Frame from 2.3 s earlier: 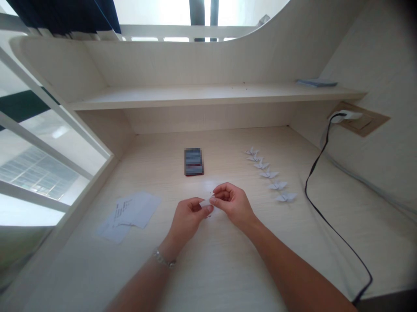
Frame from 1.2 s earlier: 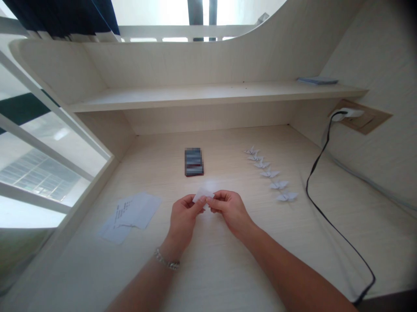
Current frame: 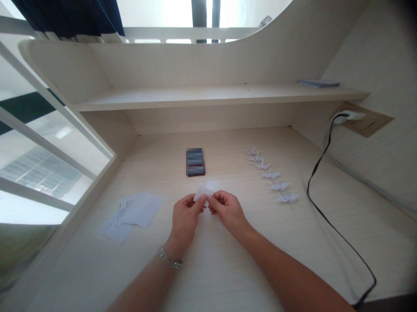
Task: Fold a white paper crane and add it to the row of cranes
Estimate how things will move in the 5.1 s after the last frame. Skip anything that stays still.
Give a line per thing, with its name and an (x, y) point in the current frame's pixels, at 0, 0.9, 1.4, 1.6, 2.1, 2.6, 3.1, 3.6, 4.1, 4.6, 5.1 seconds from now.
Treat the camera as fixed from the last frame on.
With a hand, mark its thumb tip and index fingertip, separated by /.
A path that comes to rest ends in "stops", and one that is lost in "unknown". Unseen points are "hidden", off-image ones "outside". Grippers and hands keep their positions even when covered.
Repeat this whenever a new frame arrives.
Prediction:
small folded white paper: (203, 196) (203, 202) (208, 202) (208, 202) (208, 203) (208, 203) (204, 201) (203, 200) (203, 196) (213, 189) (206, 201)
left hand: (207, 198)/(207, 199) (200, 195)/(200, 196) (210, 201)/(210, 204) (210, 201)/(210, 204) (210, 200)/(209, 206) (209, 200)/(208, 203) (205, 197)/(204, 200) (203, 195)/(201, 199) (209, 202)/(207, 202) (197, 195)/(194, 190) (207, 200)/(206, 200)
right hand: (208, 198)/(211, 205) (207, 203)/(209, 206) (210, 199)/(214, 201) (211, 198)/(214, 199) (212, 196)/(215, 199) (213, 195)/(215, 198) (209, 198)/(211, 202) (208, 202)/(210, 206) (211, 200)/(211, 207) (218, 193)/(220, 201) (210, 200)/(211, 202)

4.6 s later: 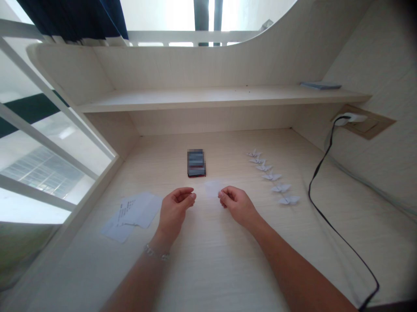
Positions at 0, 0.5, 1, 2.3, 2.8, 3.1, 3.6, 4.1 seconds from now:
small folded white paper: (214, 190) (207, 202) (209, 196) (208, 198) (209, 206) (210, 206) (210, 209) (209, 203)
left hand: (198, 196)/(195, 191) (207, 201)/(206, 201) (208, 200)/(207, 199) (211, 201)/(210, 201) (205, 198)/(207, 202) (201, 197)/(204, 201) (207, 206)/(207, 206) (198, 196)/(200, 194)
right hand: (218, 194)/(220, 202) (210, 201)/(212, 203) (213, 196)/(216, 199) (214, 199)/(214, 200) (214, 198)/(213, 199) (213, 199)/(213, 201) (214, 199)/(213, 206) (212, 201)/(215, 204)

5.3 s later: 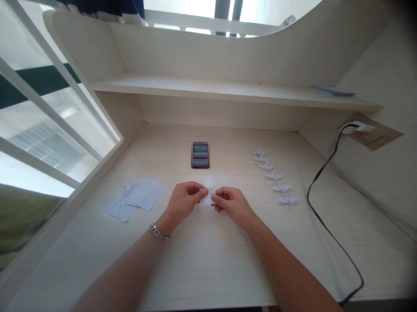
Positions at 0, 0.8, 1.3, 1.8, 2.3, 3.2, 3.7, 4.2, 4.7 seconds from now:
small folded white paper: (208, 197) (209, 195) (212, 202) (212, 204) (212, 204) (212, 207) (212, 207) (213, 207) (214, 203)
left hand: (209, 191)/(208, 193) (210, 194)/(208, 193) (212, 198)/(211, 198) (213, 200)/(213, 199) (213, 201)/(212, 199) (212, 202)/(212, 201) (213, 202)/(214, 201) (209, 199)/(215, 197) (211, 197)/(214, 192)

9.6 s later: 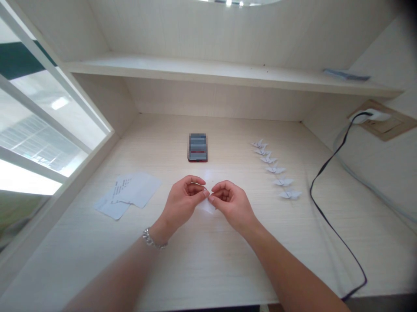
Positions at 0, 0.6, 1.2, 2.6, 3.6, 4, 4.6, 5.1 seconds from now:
small folded white paper: (208, 202) (208, 202) (208, 199) (207, 197) (207, 199) (207, 198) (208, 202) (200, 193)
left hand: (209, 192)/(204, 185) (211, 193)/(204, 184) (209, 191)/(200, 180) (208, 191)/(203, 182) (209, 190)/(208, 195) (209, 188)/(207, 194) (211, 192)/(209, 199) (204, 184)/(201, 190)
right hand: (210, 197)/(214, 192) (211, 198)/(214, 192) (211, 198)/(213, 193) (212, 199)/(213, 195) (212, 197)/(213, 204) (213, 196)/(213, 202) (212, 198)/(211, 203) (215, 205)/(217, 209)

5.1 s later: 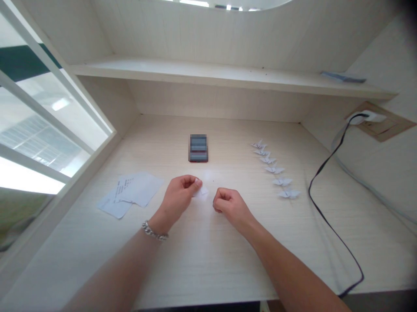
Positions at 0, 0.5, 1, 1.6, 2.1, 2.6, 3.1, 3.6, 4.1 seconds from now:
small folded white paper: (201, 192) (207, 196) (211, 196) (223, 201) (220, 203) (210, 191) stops
left hand: (205, 184)/(202, 190) (208, 187)/(205, 192) (211, 192)/(211, 196) (201, 204)/(205, 208) (204, 202)/(207, 205) (211, 188)/(211, 193) (213, 197)/(213, 195) (212, 194)/(212, 185) (214, 194)/(215, 190)
right hand: (216, 204)/(217, 207) (216, 201)/(217, 204) (216, 191)/(215, 196) (225, 193)/(226, 198) (223, 194)/(224, 199) (214, 189)/(213, 194) (215, 191)/(214, 193) (216, 190)/(219, 190) (217, 191)/(219, 193)

